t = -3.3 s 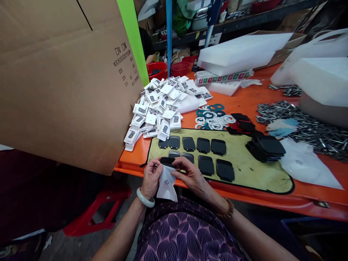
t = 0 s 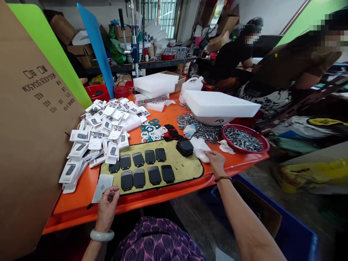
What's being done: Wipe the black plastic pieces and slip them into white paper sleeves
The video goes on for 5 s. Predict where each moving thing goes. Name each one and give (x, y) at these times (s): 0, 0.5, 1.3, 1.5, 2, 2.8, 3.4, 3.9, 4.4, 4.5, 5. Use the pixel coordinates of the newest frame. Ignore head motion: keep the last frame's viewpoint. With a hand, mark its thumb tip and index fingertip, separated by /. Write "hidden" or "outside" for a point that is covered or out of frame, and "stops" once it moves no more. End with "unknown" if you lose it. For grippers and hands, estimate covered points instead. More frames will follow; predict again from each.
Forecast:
white paper sleeve: hidden (188, 155) (136, 194) (134, 195) (136, 201) (129, 214) (127, 225) (116, 205) (113, 204) (113, 204) (121, 206)
black plastic piece: (127, 180) (127, 180) (127, 180) (127, 180) (127, 180) (127, 180) (127, 180) (127, 180) (126, 182) (125, 178) (125, 192)
left hand: (121, 190)/(118, 190) (152, 193)/(151, 195) (135, 180)/(136, 179) (126, 180)/(131, 182) (125, 188)/(124, 186) (130, 193)/(130, 201) (123, 201)/(122, 206) (118, 207)/(118, 212) (115, 206)/(118, 206) (116, 206)/(118, 206) (125, 203)/(123, 206)

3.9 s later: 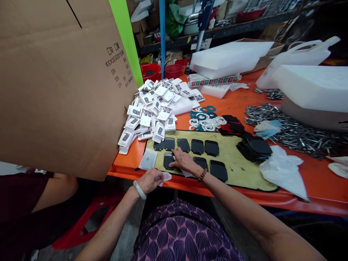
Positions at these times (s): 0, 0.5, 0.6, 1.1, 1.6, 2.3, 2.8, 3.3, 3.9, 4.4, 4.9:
white paper sleeve: (165, 178) (163, 175) (164, 176) (178, 181) (176, 178) (165, 162) (167, 159) stops
white paper sleeve: hidden hidden hidden hidden hidden (187, 173) (184, 179) (189, 192) (188, 200) (169, 185) (177, 184)
white paper sleeve: hidden hidden hidden hidden hidden hidden hidden hidden (211, 205) (201, 174) (206, 172)
black plastic piece: (169, 160) (171, 162) (173, 158) (177, 170) (175, 177) hidden hidden hidden hidden hidden hidden
left hand: (164, 180)/(163, 183) (161, 177)/(163, 179) (162, 178)/(164, 179) (176, 179)/(174, 181) (175, 171)/(171, 173) (162, 149)/(162, 149) (178, 164)/(176, 165) (177, 170)/(176, 173) (183, 181)/(177, 182) (173, 178)/(173, 181) (178, 178)/(179, 180)
right hand: (171, 165)/(172, 156) (175, 160)/(174, 153) (176, 157)/(177, 152) (180, 173)/(178, 168) (179, 171)/(179, 165) (185, 159)/(184, 157) (179, 169)/(180, 162) (185, 171)/(185, 174) (185, 175)/(190, 184) (184, 167)/(187, 158) (193, 159)/(196, 153)

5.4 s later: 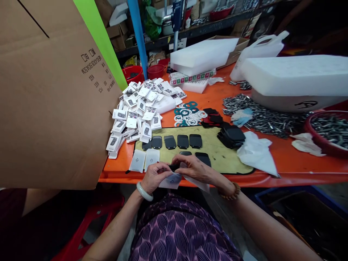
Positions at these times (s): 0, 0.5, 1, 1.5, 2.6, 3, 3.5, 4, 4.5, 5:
white paper sleeve: (170, 181) (169, 170) (168, 157) stops
white paper sleeve: (198, 184) (189, 181) (193, 173) (182, 175) (178, 173) (178, 171) (184, 170) (190, 172) (189, 160) (195, 156)
black plastic piece: (185, 154) (185, 154) (185, 154) (185, 154) (185, 154) (187, 161) (189, 160) (190, 172) hidden hidden
left hand: (173, 172)/(171, 173) (169, 160)/(165, 157) (168, 153)/(166, 151) (180, 166)/(178, 170) (179, 176)/(175, 179) (175, 175)/(175, 177) (180, 172)/(179, 175) (184, 168)/(181, 172) (177, 159)/(171, 157) (176, 164)/(172, 162)
right hand: (177, 170)/(174, 166) (175, 161)/(175, 166) (189, 160)/(189, 156) (180, 167)/(182, 166) (185, 165)/(186, 160) (187, 162)/(186, 155) (187, 161)/(187, 157) (188, 173)/(185, 160) (188, 150)/(184, 152) (224, 144)/(220, 144)

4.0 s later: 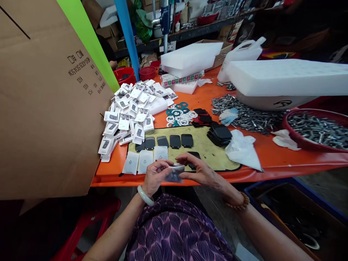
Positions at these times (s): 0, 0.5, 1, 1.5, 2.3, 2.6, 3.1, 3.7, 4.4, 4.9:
white paper sleeve: (174, 173) (179, 162) (188, 155) stops
white paper sleeve: hidden hidden hidden (238, 141) (239, 142) (238, 141) (270, 142) (186, 170) (189, 188) (187, 188)
left hand: (173, 169)/(170, 172) (167, 160)/(162, 158) (167, 164)/(163, 163) (172, 165)/(168, 164) (182, 170)/(177, 168) (187, 169)/(182, 168) (190, 168)/(186, 168) (186, 160)/(182, 161) (182, 166)/(178, 171) (188, 181)/(182, 177)
right hand: (178, 173)/(175, 161) (178, 151)/(175, 153) (211, 143)/(208, 143) (239, 146)/(239, 147) (237, 144)/(236, 146) (233, 147)/(231, 149) (269, 141)/(263, 144) (184, 164)/(186, 155) (190, 171)/(191, 180) (190, 172)/(191, 181)

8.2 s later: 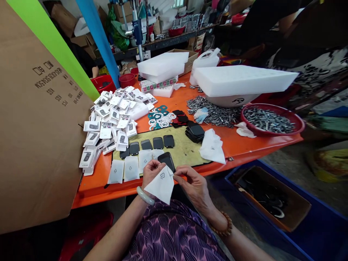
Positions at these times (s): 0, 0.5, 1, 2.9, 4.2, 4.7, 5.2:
white paper sleeve: (162, 185) (177, 192) (168, 199) (172, 158) stops
white paper sleeve: hidden hidden hidden hidden (187, 149) (146, 171) (128, 175)
black plastic piece: (166, 161) (169, 162) (175, 173) hidden hidden hidden hidden
left hand: (166, 163)/(159, 167) (168, 169)/(161, 170) (170, 174)/(163, 175) (158, 166)/(156, 166) (161, 162)/(163, 163) (143, 160)/(148, 169) (125, 165)/(127, 171)
right hand: (174, 176)/(175, 177) (182, 173)/(183, 176) (187, 169)/(188, 172) (221, 133)/(217, 131) (194, 152)/(192, 153) (148, 161)/(149, 155) (128, 164)/(138, 169)

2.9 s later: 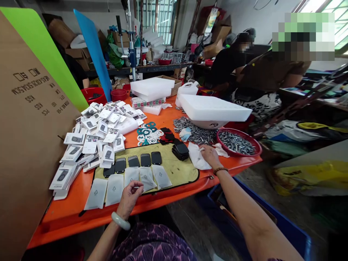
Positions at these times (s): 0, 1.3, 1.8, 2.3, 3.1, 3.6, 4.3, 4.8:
white paper sleeve: hidden (174, 169) (132, 193) (111, 198) (102, 193) (101, 192) (93, 192) (99, 195)
black plastic piece: (109, 170) (109, 170) (109, 170) (109, 170) (109, 170) (109, 170) (106, 170) (100, 177)
small white printed box: (107, 156) (107, 156) (107, 156) (107, 156) (102, 150) (99, 147) stops
left hand: (145, 187)/(142, 186) (148, 183)/(150, 183) (129, 181)/(134, 190) (109, 186)/(110, 193) (102, 199)/(101, 203) (101, 197)/(101, 202) (93, 195)/(96, 196) (103, 193)/(103, 195)
right hand: (202, 152)/(199, 150) (180, 172)/(178, 173) (135, 182)/(136, 174) (113, 185)/(124, 190) (99, 160)/(102, 146) (101, 151)/(101, 143) (107, 167)/(106, 163) (99, 177)/(101, 170)

